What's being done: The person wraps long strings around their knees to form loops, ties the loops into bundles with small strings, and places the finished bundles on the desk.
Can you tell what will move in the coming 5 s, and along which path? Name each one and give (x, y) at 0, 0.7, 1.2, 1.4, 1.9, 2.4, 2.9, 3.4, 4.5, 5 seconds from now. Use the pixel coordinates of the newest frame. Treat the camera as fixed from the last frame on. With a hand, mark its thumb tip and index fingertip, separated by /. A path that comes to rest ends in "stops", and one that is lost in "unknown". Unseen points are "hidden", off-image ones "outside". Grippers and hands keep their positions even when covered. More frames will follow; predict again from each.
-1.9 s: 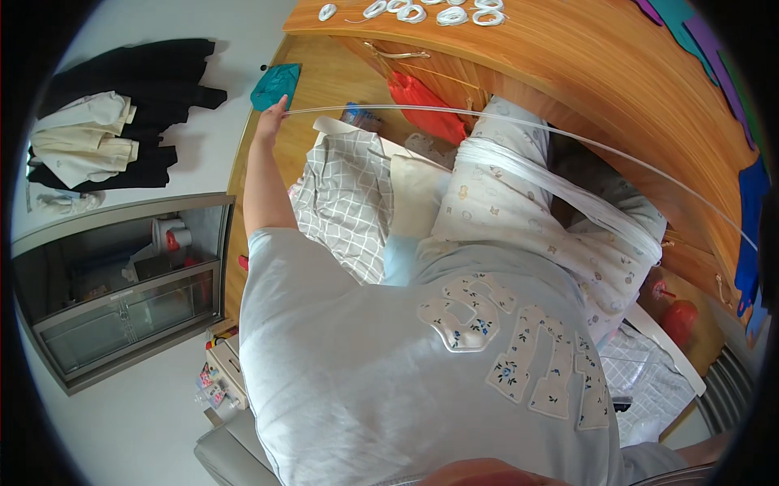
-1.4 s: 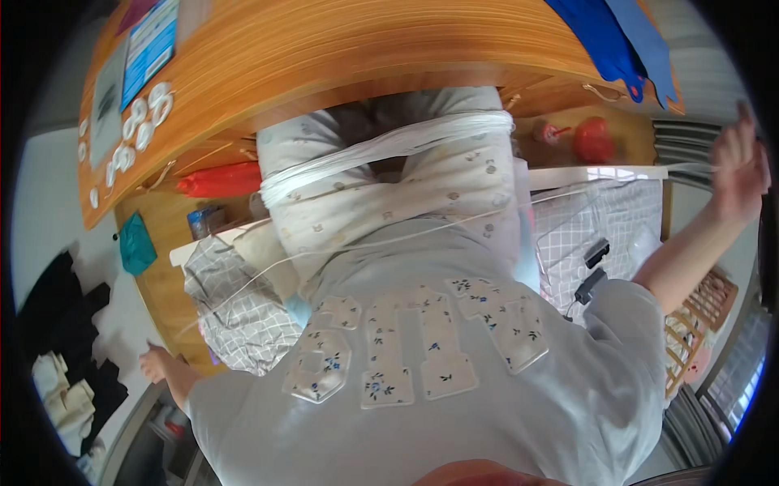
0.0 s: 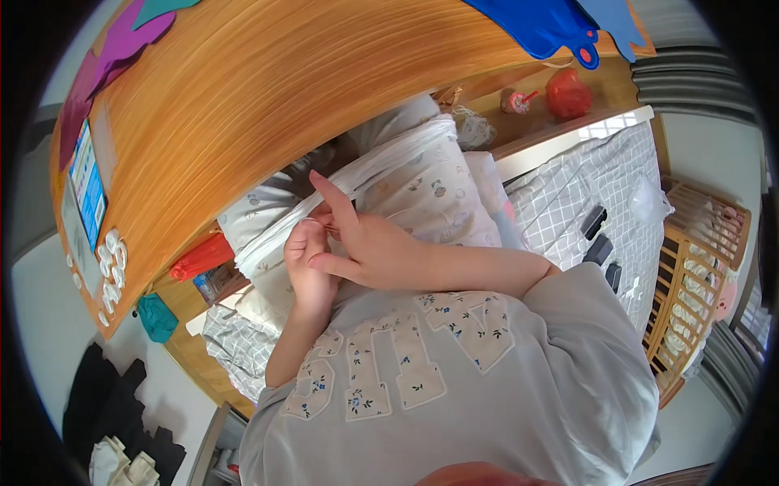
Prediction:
white string wound into a coil: (324, 225) (321, 246) (301, 243) (303, 245) (321, 249) (304, 276) (323, 236) (334, 256) (304, 296) (306, 255)
left hand: (319, 224)/(330, 218) (291, 238)/(302, 258) (284, 224)/(305, 238) (256, 233)/(280, 253) (322, 255)/(320, 238) (282, 295)/(320, 290) (340, 254)/(337, 251) (308, 283)/(330, 267) (259, 327)/(307, 324) (300, 267)/(306, 257)
right hand: (316, 266)/(322, 177) (335, 231)/(339, 246) (321, 261)/(325, 256) (338, 245)/(344, 243) (341, 270)/(343, 268) (342, 269)/(352, 270) (348, 263)/(356, 268) (348, 226)/(353, 232) (344, 281)/(344, 281) (333, 269)/(341, 273)

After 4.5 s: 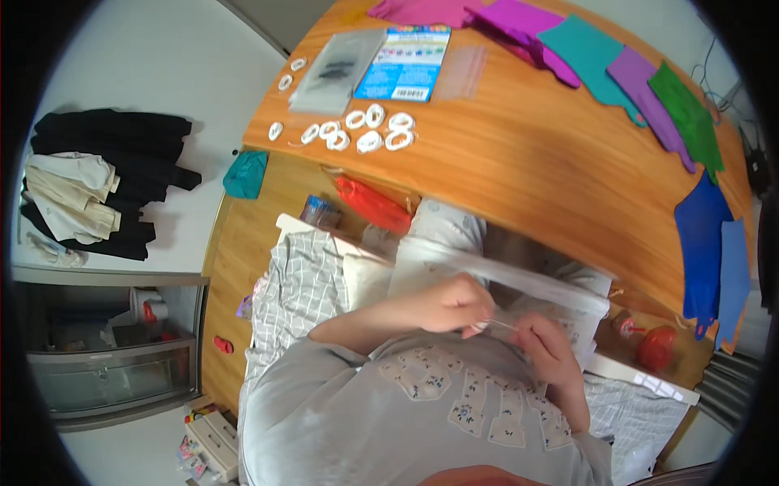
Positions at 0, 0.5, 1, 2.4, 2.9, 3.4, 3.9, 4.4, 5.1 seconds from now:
white string wound into a coil: (487, 323) (506, 302) (497, 291) (486, 284) (492, 275) hidden hidden hidden hidden
left hand: (474, 315)/(465, 340) (503, 306)/(490, 301) (485, 302)/(489, 317) (484, 294)/(487, 298) (499, 296)/(500, 278) (471, 286)/(473, 289) (428, 295)/(424, 301) (422, 281)/(416, 285) (448, 309)/(437, 307)
right hand: (508, 339)/(506, 338) (516, 327)/(512, 333) (506, 316)/(501, 321) (502, 301)/(501, 297) (500, 294)/(505, 288) (439, 315)/(437, 310) unknown

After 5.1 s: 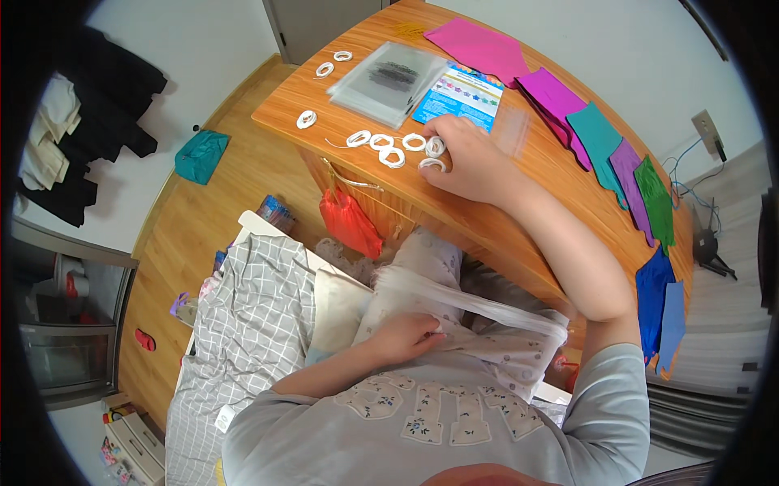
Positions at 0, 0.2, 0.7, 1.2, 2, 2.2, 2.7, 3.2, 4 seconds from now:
white string wound into a coil: hidden hidden hidden hidden (330, 176) (394, 279) (465, 374) (479, 382) (472, 369)
white string coil with loose tail: (358, 139) (358, 139) (358, 139) (366, 148) (379, 151) stops
white string coil: (392, 157) (392, 157) (404, 162) (406, 162) stops
left hand: (440, 338)/(426, 335) (436, 336)/(423, 333) (436, 335)/(424, 332) (434, 330)/(426, 327) (329, 209)/(347, 188) (379, 300)/(402, 282) (447, 387)/(461, 381) (462, 394)/(472, 390) (465, 373)/(469, 364)
right hand: (431, 167)/(432, 138) (436, 175)/(437, 145) (408, 159)/(406, 136) (389, 142)/(373, 143) (330, 193)/(329, 179) (390, 287)/(392, 274) (456, 380)/(465, 370) (470, 385)/(483, 377) (469, 373)/(484, 369)

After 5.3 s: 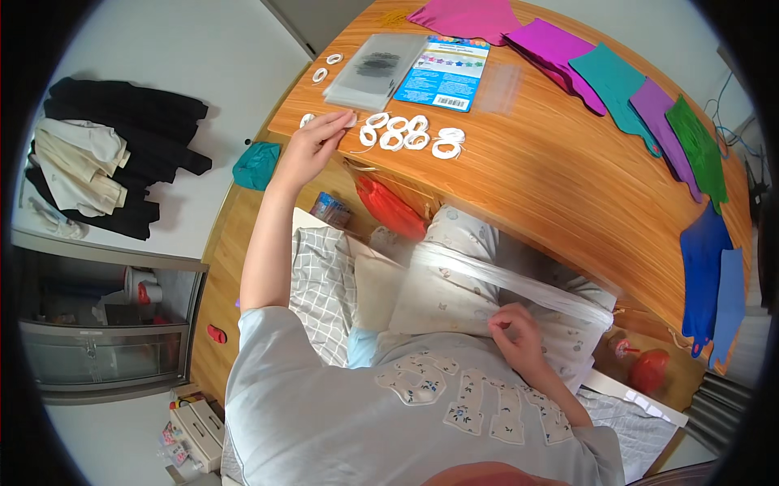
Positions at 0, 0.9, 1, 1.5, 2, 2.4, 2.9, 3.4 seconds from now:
white string coil: (306, 119) (347, 132) stops
left hand: (340, 133)/(348, 115) (343, 139)/(347, 130) (333, 134)/(337, 126) (332, 67)/(338, 58) (330, 145)/(329, 111) (330, 129)/(317, 92) (347, 129)/(325, 86) (504, 270)/(506, 261)
right hand: (493, 328)/(495, 326) (494, 328)/(496, 326) (496, 327)/(498, 326) (496, 324)/(496, 322) (493, 322)/(495, 320) (497, 323)/(498, 320) (506, 325)/(507, 322) (548, 283)/(548, 276)

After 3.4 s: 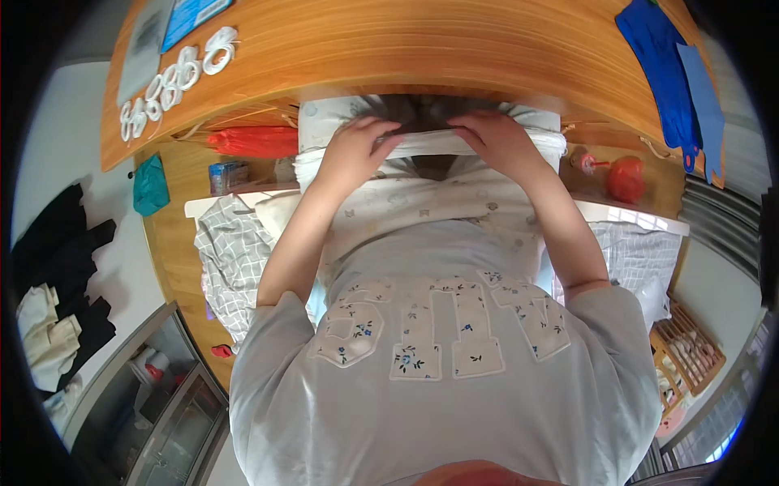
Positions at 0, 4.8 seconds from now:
left hand: (398, 138)/(395, 127) (154, 184)/(158, 206)

